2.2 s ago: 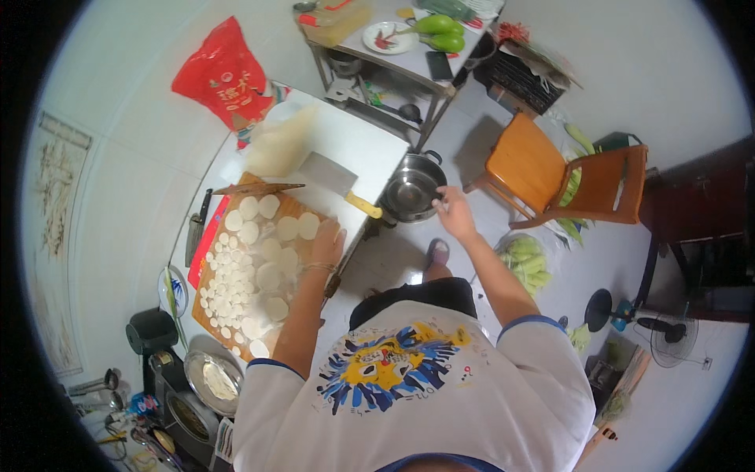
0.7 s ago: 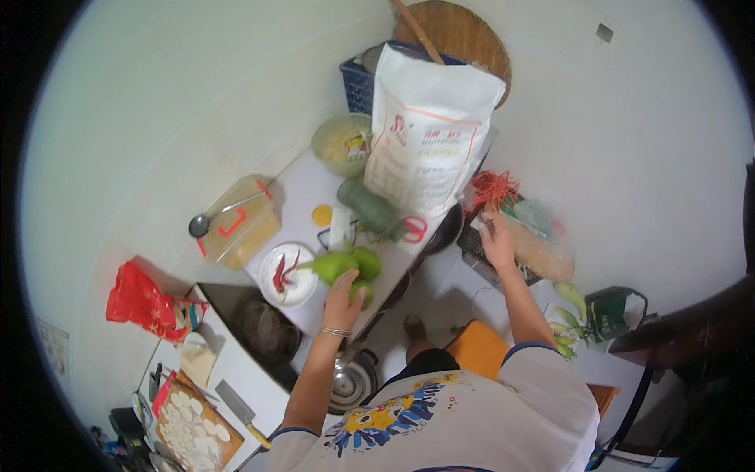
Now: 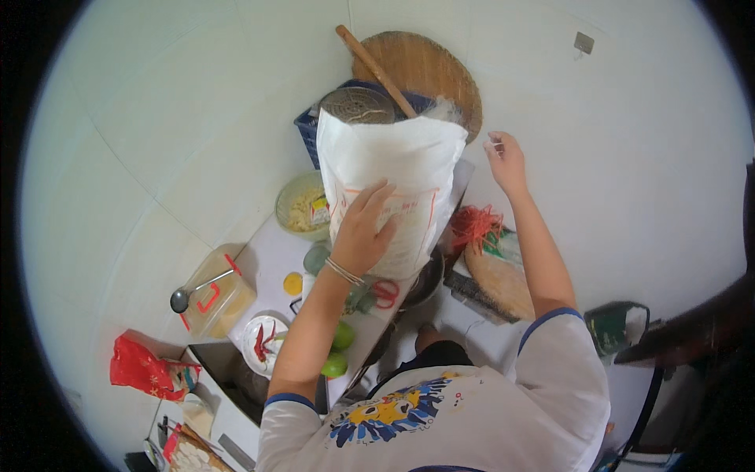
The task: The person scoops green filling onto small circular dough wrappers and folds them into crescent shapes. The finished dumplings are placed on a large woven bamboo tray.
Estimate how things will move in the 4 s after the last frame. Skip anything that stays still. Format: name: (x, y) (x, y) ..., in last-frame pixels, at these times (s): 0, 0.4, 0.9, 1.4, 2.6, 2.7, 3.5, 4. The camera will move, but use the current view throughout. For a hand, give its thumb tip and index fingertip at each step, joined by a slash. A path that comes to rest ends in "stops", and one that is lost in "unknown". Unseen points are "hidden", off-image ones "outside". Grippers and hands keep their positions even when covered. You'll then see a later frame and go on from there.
large round woven bamboo tray: (425, 80) (425, 73) (421, 73) (453, 53) (438, 10) (413, 11) (182, 245) (173, 363)
white flour sack: (392, 189) (384, 206) (373, 219) (376, 214) (385, 199) stops
left hand: (397, 217)/(393, 186) (439, 113)/(435, 90) (433, 110)/(424, 93) (424, 111)/(414, 95) (345, 97)/(316, 86) (323, 95)/(292, 89) (165, 388)/(154, 374) (214, 471)/(207, 450)
right hand: (487, 143)/(493, 135) (467, 87)/(471, 79) (451, 79)/(457, 74) (488, 25)/(495, 23) (562, 17)/(556, 11) (548, 11)/(541, 6) (264, 95)/(258, 91) (230, 267)/(223, 263)

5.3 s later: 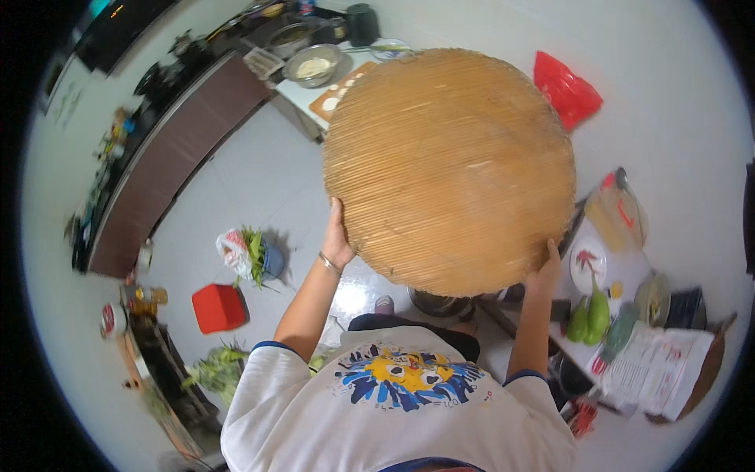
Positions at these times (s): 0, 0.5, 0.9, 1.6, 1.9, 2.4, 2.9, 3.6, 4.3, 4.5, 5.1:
large round woven bamboo tray: (449, 172) (495, 180) (506, 213) (384, 333) (361, 347) (316, 360) (279, 319) (297, 320) (293, 316) (311, 313) (321, 286)
left hand: (335, 198)/(363, 193) (383, 164)/(405, 168) (412, 147)/(430, 160) (383, 272)/(386, 284) (354, 280)/(365, 290) (264, 292)/(267, 311) (250, 234)/(243, 249) (317, 234)/(341, 236) (287, 262)/(307, 267) (288, 257)/(307, 261) (286, 211)/(301, 215)
right hand: (553, 242)/(548, 234) (556, 289)/(556, 283) (504, 346)/(506, 342) (383, 412)/(385, 433) (375, 419)/(378, 441) (327, 420)/(351, 410) (231, 383)/(257, 386) (230, 373)/(256, 384) (311, 331)/(330, 352) (315, 375)/(325, 399) (305, 385)/(320, 376)

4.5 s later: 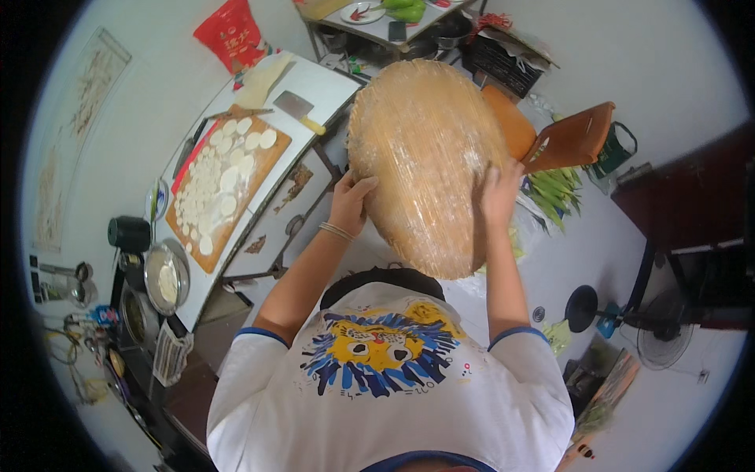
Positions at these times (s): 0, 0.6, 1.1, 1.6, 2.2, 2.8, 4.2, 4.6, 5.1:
large round woven bamboo tray: (429, 168) (404, 175) (416, 159) (439, 160) (441, 143) (364, 117) (350, 111) stops
cleaver with yellow handle: (297, 109) (297, 109) (297, 109) (297, 109) (292, 106) (253, 116) (254, 127) (255, 129) (249, 134)
left hand: (376, 183)/(377, 168) (325, 205)/(327, 193) (303, 217)/(314, 220) (322, 153)/(328, 165) (317, 125)/(325, 132) (273, 155)/(282, 158) (268, 165)/(278, 169) (270, 168)/(280, 171) (268, 171)/(279, 173)
right hand: (492, 169)/(512, 157) (508, 194)/(494, 191) (508, 178)/(497, 174) (511, 207)/(502, 200) (513, 168)/(504, 167) (430, 114)/(423, 116) (402, 125)/(407, 120) (393, 123)/(399, 118) (409, 107)/(419, 110)

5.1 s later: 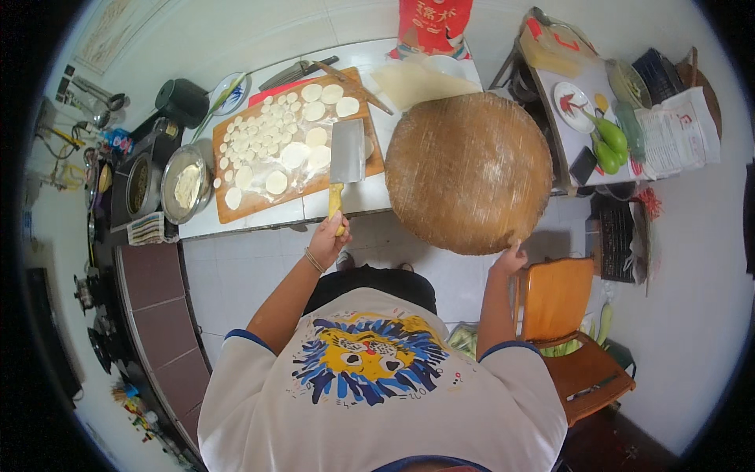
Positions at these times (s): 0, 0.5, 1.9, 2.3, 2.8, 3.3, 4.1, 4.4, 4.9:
large round woven bamboo tray: (468, 173) (464, 156) stops
cleaver with yellow handle: (346, 157) (310, 106) (279, 72) stops
cream-colored cloth: (416, 84) (416, 84) (416, 84) (432, 57) (462, 45) (442, 79) (291, 85) (236, 91) (222, 97)
small white bowl: (441, 68) (441, 68) (441, 68) (441, 68) (441, 68) (443, 88) (305, 101) (248, 92) (231, 99)
left hand: (336, 212)/(345, 224) (312, 158)/(324, 166) (332, 88)/(339, 90) (347, 115)/(353, 117) (350, 129)/(356, 130) (330, 146)/(336, 146) (279, 111)/(286, 112) (230, 108)/(242, 109) (228, 110)/(231, 109)
right hand: (517, 241)/(521, 248) (405, 181)/(407, 177) (426, 115)/(431, 111) (474, 66)/(472, 64) (487, 63)/(487, 61) (458, 93)/(462, 97) (324, 90)/(323, 90) (263, 94)/(263, 98) (243, 94)/(248, 99)

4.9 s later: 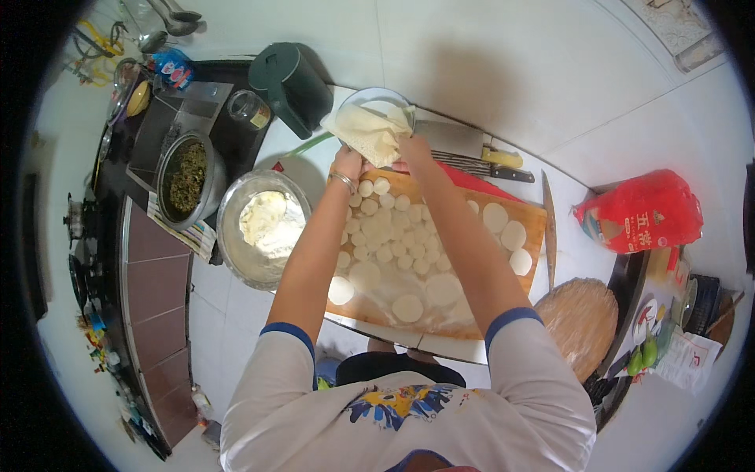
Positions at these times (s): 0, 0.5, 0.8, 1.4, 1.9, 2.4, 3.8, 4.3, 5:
large round woven bamboo tray: (573, 328) (573, 328) (573, 328) (573, 328) (555, 342) (558, 338) (557, 309) (566, 320) (566, 320)
left hand: (361, 142)/(364, 139) (367, 144)/(365, 138) (368, 152)/(369, 148) (493, 326)/(498, 319) (520, 296)/(520, 288) (528, 300)/(527, 290) (529, 260)/(534, 254) (417, 291)/(420, 273) (315, 274)/(299, 261)
right hand: (396, 137)/(396, 142) (428, 154)/(428, 159) (481, 211)/(479, 208) (549, 371)/(553, 380) (530, 394)/(531, 390) (537, 393)/(540, 392) (549, 373)/(552, 370) (549, 362)/(558, 360) (491, 333)/(503, 330)

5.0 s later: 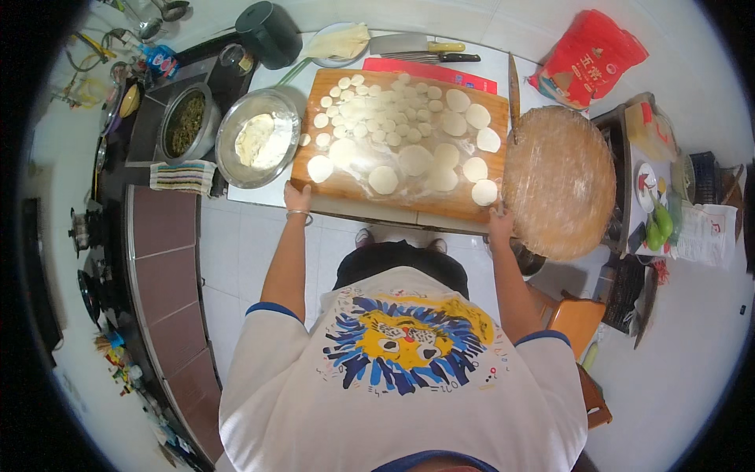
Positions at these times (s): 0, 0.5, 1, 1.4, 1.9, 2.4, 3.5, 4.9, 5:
steel bowl with dough and flour: (258, 138) (258, 138) (258, 138) (258, 138) (258, 138) (258, 138) (258, 138) (276, 138) (279, 137)
left hand: (309, 185)/(294, 180) (309, 191)/(297, 183) (323, 198)/(317, 191) (305, 203)/(303, 197) (212, 155)/(216, 159) (210, 118)/(204, 136) (187, 148)/(190, 155) (192, 150)/(195, 153) (190, 154)/(193, 157)
right hand: (490, 207)/(503, 208) (494, 208)/(510, 210) (482, 193)/(496, 181) (454, 176)/(458, 166) (388, 162)/(388, 156) (313, 162)/(315, 157) (206, 144)/(210, 155) (288, 172)/(293, 177) (291, 168)/(296, 169)

